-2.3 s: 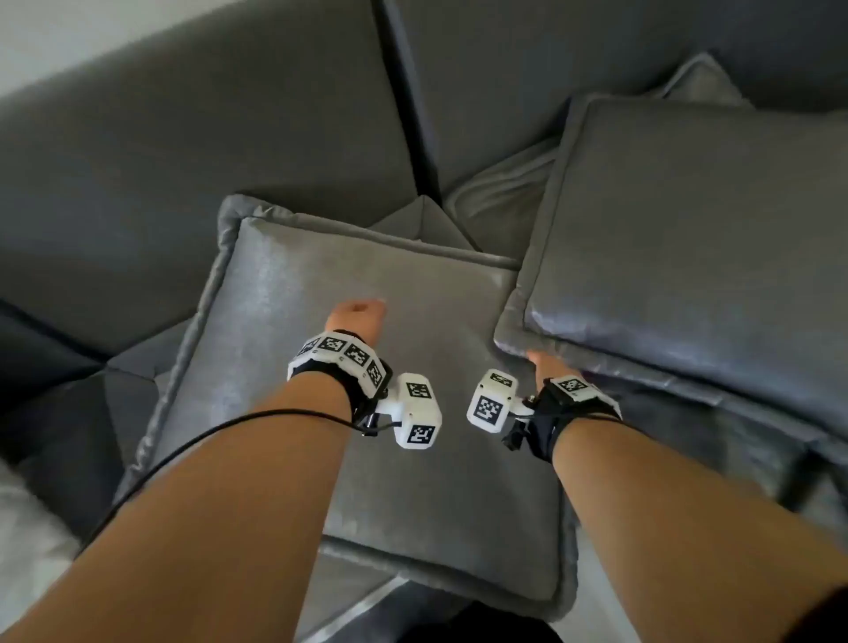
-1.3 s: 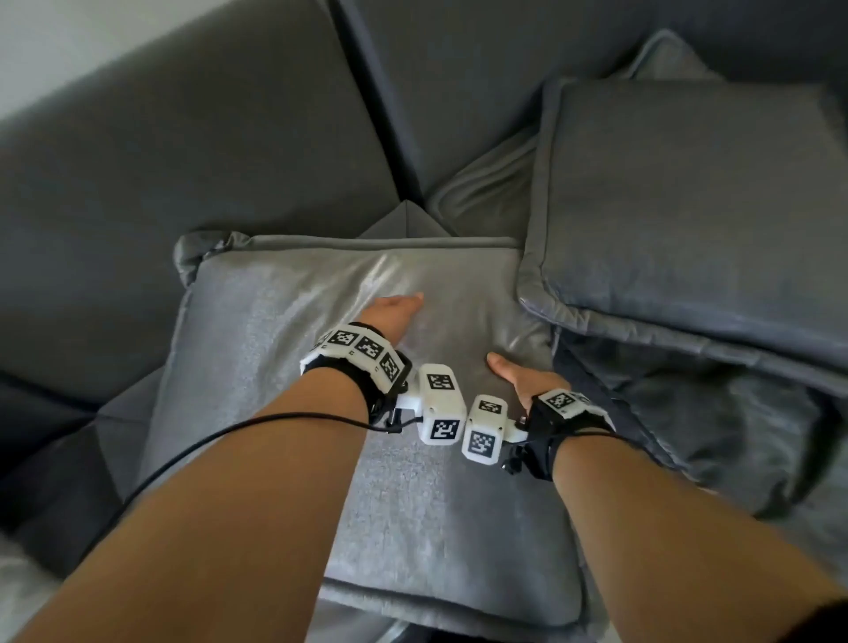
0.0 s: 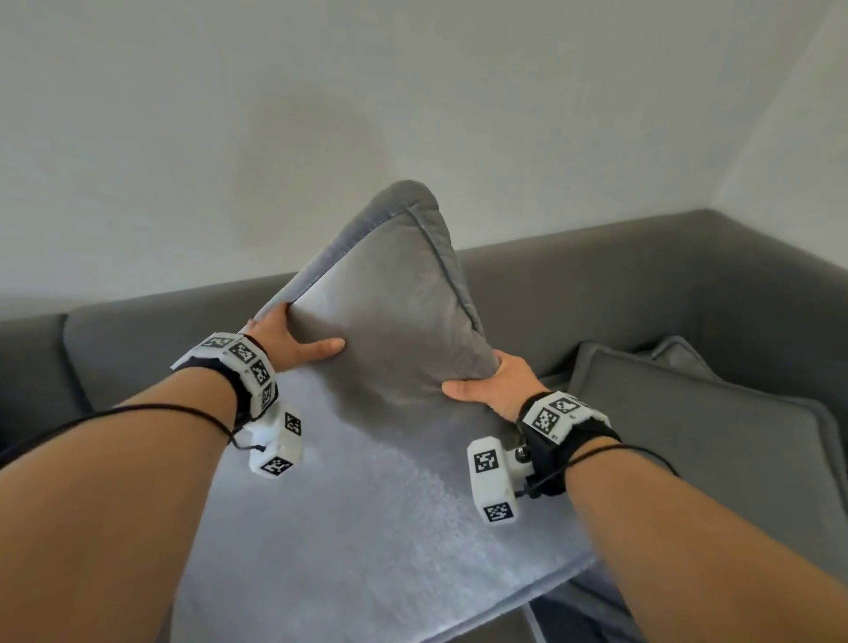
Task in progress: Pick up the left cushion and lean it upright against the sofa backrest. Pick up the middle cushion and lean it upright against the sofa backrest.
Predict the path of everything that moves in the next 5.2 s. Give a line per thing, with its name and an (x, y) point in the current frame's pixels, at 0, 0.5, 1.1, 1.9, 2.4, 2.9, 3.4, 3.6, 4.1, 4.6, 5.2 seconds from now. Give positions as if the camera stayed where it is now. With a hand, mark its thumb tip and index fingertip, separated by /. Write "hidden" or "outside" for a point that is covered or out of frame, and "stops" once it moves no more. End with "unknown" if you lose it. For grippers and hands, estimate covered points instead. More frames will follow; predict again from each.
grey velvet cushion: (378, 457) (382, 431) (345, 399) (288, 335) (294, 325) (321, 318) (367, 323) stops
grey velvet cushion: (709, 457) (709, 457) (709, 457) (709, 457) (709, 457) (709, 457) (709, 457) (709, 457) (709, 457) (709, 457) (704, 502)
left hand: (344, 340)/(291, 308) (345, 354)/(313, 352) (360, 335)/(330, 324) (363, 275)/(337, 258) (393, 271)/(376, 252) (392, 269)/(363, 240) (489, 277)/(473, 240) (556, 312)/(541, 277) (782, 456)/(755, 418) outside/(822, 481) (817, 506)/(808, 488)
right hand: (444, 390)/(457, 369) (439, 377)/(458, 368) (434, 340)/(482, 339) (359, 322)/(392, 323) (376, 334)/(406, 332) (403, 334)/(425, 324) (486, 323)/(512, 326) (560, 349)/(586, 356) (791, 488)/(814, 507) outside (838, 561)/outside

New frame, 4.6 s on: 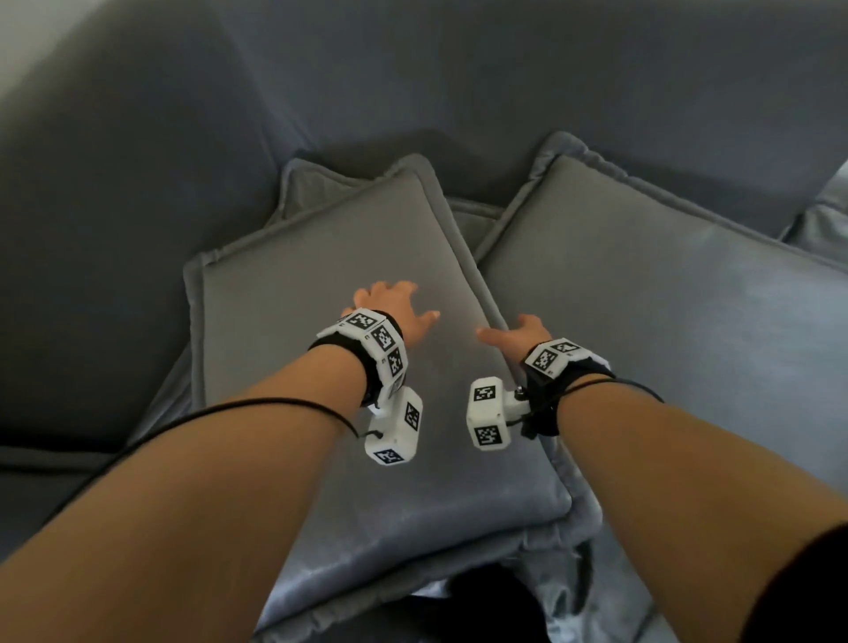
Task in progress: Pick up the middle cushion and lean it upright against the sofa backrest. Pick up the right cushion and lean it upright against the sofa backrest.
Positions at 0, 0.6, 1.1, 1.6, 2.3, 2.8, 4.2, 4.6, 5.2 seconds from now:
grey velvet cushion: (371, 384) (361, 380) (362, 304) (262, 225) (230, 228) outside outside outside outside
left hand: (436, 313)/(410, 287) (421, 316)/(418, 291) (348, 239)/(349, 166) (114, 171)/outside (154, 177)/(118, 120) outside outside (161, 62)/(131, 18) (605, 263)/(599, 222)
right hand: (472, 330)/(520, 322) (451, 371)/(492, 374) (399, 226)/(415, 212) (207, 73)/(193, 47) (179, 131)/(179, 79) outside (89, 197)/(109, 155) (228, 163)/(256, 138) (658, 324)/(678, 315)

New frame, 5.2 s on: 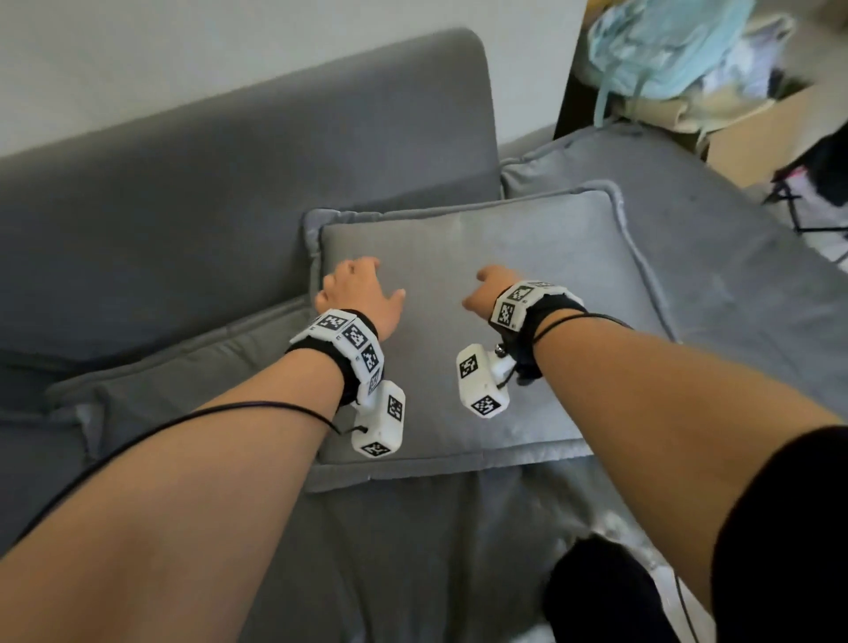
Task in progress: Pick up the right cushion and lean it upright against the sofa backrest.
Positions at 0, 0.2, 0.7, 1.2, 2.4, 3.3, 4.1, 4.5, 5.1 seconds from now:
grey velvet cushion: (484, 329) (484, 329) (484, 329) (487, 324) (483, 317) (206, 160) stops
left hand: (400, 288)/(374, 262) (491, 294)/(470, 270) (496, 290)/(456, 250) (486, 305)/(451, 272) (435, 274)/(417, 265) (139, 131)/(94, 56) (144, 150)/(92, 85) (149, 144)/(99, 89) (158, 143)/(110, 90)
right hand: (469, 303)/(478, 287) (548, 307)/(554, 296) (543, 263)/(544, 252) (475, 260)/(478, 212) (465, 257)/(463, 237) (185, 81)/(182, 75) (262, 105)/(212, 46) (242, 91)/(207, 45) (236, 88)/(202, 46)

